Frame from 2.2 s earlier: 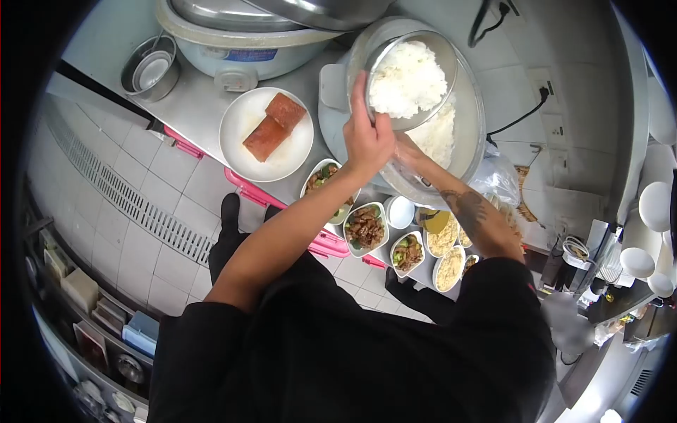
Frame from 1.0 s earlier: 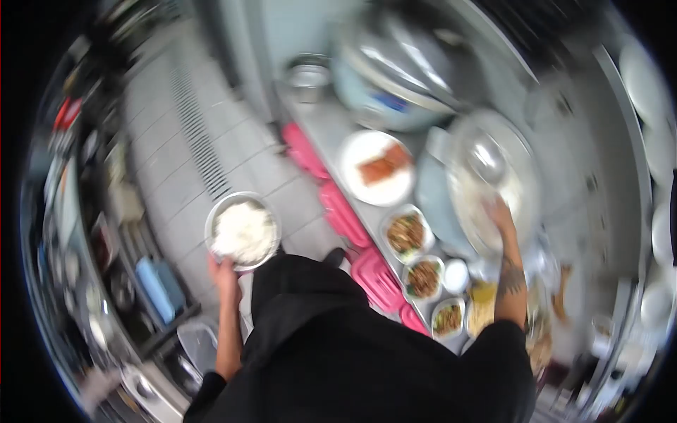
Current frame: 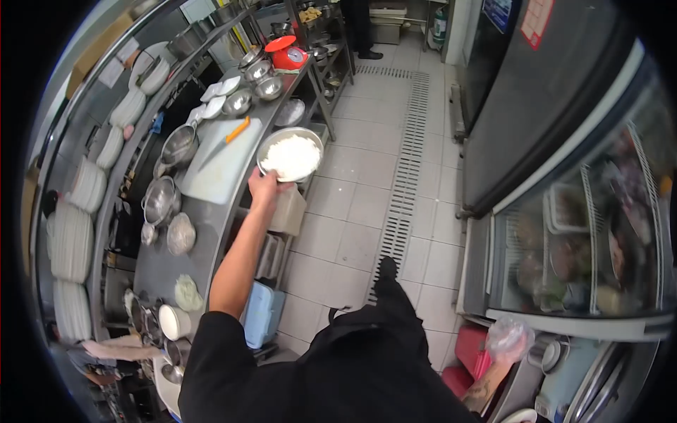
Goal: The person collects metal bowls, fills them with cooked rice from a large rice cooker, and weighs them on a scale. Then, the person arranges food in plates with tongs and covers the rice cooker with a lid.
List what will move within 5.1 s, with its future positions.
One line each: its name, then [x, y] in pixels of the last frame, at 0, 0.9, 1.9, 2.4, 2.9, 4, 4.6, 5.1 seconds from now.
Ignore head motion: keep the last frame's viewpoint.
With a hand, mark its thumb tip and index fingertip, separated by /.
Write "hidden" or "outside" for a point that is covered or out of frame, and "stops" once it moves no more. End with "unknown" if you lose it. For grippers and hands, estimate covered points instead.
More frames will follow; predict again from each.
metal bowl: [290, 155] [275, 40] [273, 42] [337, 113] [452, 277] outside outside outside
clear plastic bag: [509, 338] [391, 274] [365, 285] [420, 393] outside hidden outside outside
left hand: [277, 170]/[273, 160] [270, 45]/[266, 45] [265, 45]/[267, 50] unknown
right hand: [525, 332]/[518, 323] [410, 261]/[403, 260] [387, 281]/[380, 275] unknown

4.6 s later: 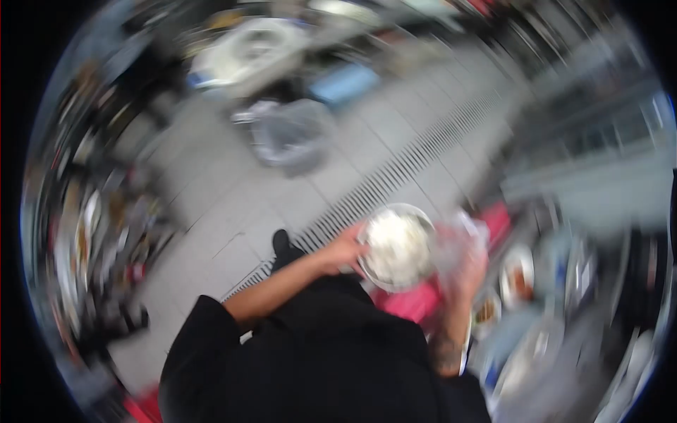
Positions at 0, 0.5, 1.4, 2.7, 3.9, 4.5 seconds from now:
metal bowl: [397, 247] [148, 187] [179, 11] hidden hidden hidden
clear plastic bag: [458, 245] [170, 133] [190, 55] [151, 137] [428, 421] hidden
left hand: [374, 248]/[382, 225] [138, 206]/[138, 192] [168, 18]/[173, 11] outside [469, 332]/[474, 332] [550, 340]/[546, 336]
right hand: [469, 232]/[461, 223] [168, 114]/[172, 117] [194, 49]/[196, 52] [156, 137]/[160, 139] outside [517, 379]/[518, 381]

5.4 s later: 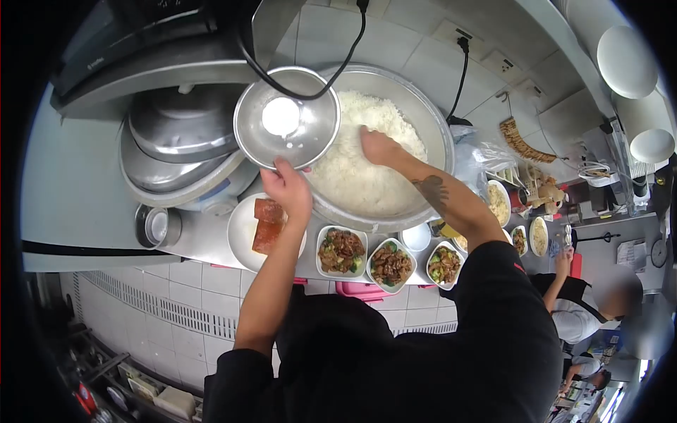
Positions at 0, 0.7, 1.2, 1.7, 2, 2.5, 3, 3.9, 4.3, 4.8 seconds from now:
metal bowl: [287, 118] [314, 142] [324, 146] [290, 131] [298, 129] [313, 140] [318, 142] [300, 141] [347, 152] [350, 148]
white rice paddle: hidden hidden hidden hidden hidden hidden [382, 123] [407, 144] stops
clear plastic bag: hidden [438, 180] [377, 198] hidden hidden hidden hidden [352, 184] [402, 135] [421, 115]
left hand: [279, 155]/[284, 152] [306, 172]/[308, 183] [316, 176]/[317, 184] [287, 169]/[292, 167] [291, 171]/[293, 167] [295, 167]/[299, 170] [292, 168]/[292, 163] [291, 164]/[292, 163] [327, 153]/[323, 150] [330, 154]/[335, 151]
right hand: [369, 138]/[369, 133] [418, 171]/[418, 172] [369, 195]/[367, 196] [359, 104]/[353, 96] [330, 119]/[326, 115] [342, 172]/[342, 169] [397, 125]/[390, 118] [357, 196]/[348, 166] [391, 134]/[399, 107] [416, 87]/[403, 94]

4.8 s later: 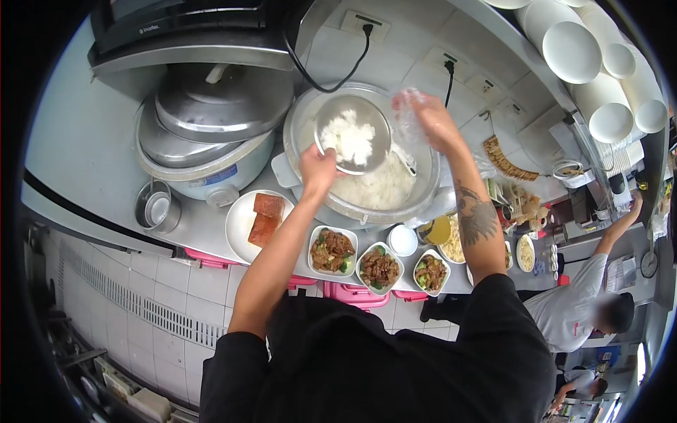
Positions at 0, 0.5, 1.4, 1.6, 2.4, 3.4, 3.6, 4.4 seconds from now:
metal bowl: [352, 134] [313, 122] [347, 140] [348, 143] [242, 305] [140, 351] [107, 373] hidden
clear plastic bag: [409, 114] [348, 192] [427, 118] [375, 106] hidden [128, 337] [79, 331] [74, 310]
left hand: [332, 147]/[337, 146] [303, 148]/[304, 143] [319, 153]/[325, 146] [323, 154]/[328, 145] [240, 337]/[231, 322] [143, 367]/[140, 356] [116, 389]/[113, 381] unknown
right hand: [406, 91]/[396, 98] [332, 186]/[335, 182] [420, 101]/[417, 106] [363, 115]/[362, 98] [332, 198]/[320, 194] [141, 347]/[125, 342] [82, 334]/[74, 329] [74, 314]/[75, 310]

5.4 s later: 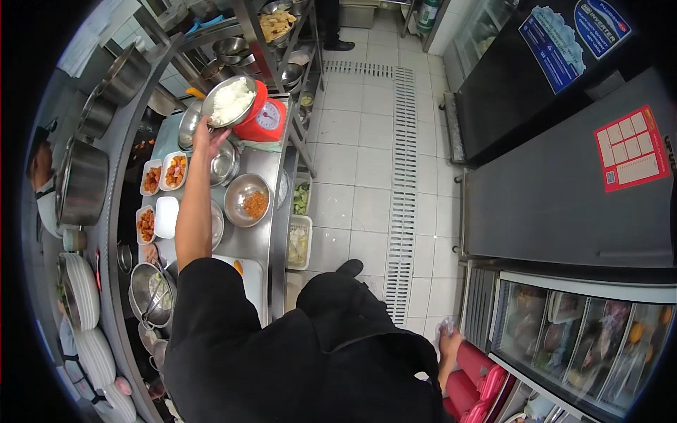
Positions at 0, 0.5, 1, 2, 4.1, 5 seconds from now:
metal bowl: [230, 102] [232, 99] [423, 251] [519, 404] [520, 411] [520, 411]
clear plastic bag: [446, 328] [439, 349] [424, 419] outside hidden hidden
left hand: [211, 115]/[216, 116] [211, 123]/[220, 120] [389, 253]/[394, 241] [517, 405]/[517, 401] outside outside
right hand: [444, 326]/[446, 322] [439, 345]/[442, 343] [435, 421]/[432, 422] outside outside outside

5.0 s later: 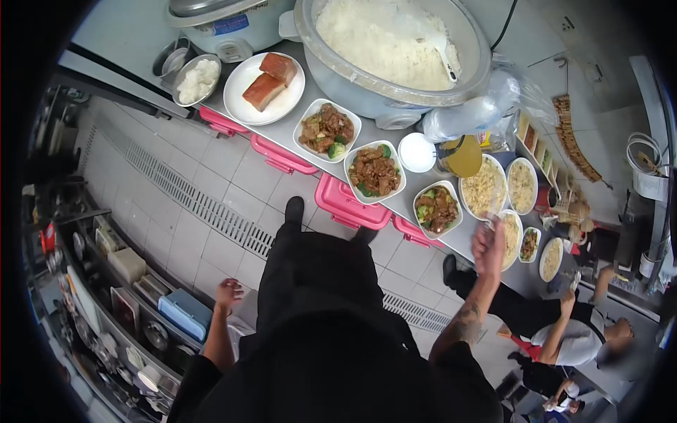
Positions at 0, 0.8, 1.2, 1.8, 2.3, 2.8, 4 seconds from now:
small metal tongs: [491, 217] [362, 133] [357, 131] [325, 118] [298, 108] stops
left hand: [234, 279]/[237, 278] [239, 315]/[243, 316] [233, 307]/[237, 308] [242, 317]/[246, 316] [234, 304]/[240, 306] [227, 302]/[233, 304] [227, 301]/[232, 302]
right hand: [501, 219]/[484, 213] [369, 147]/[374, 131] [369, 146]/[375, 133] [295, 160]/[305, 142] [306, 108]/[316, 102] [303, 101]/[310, 100] [305, 100]/[311, 94]

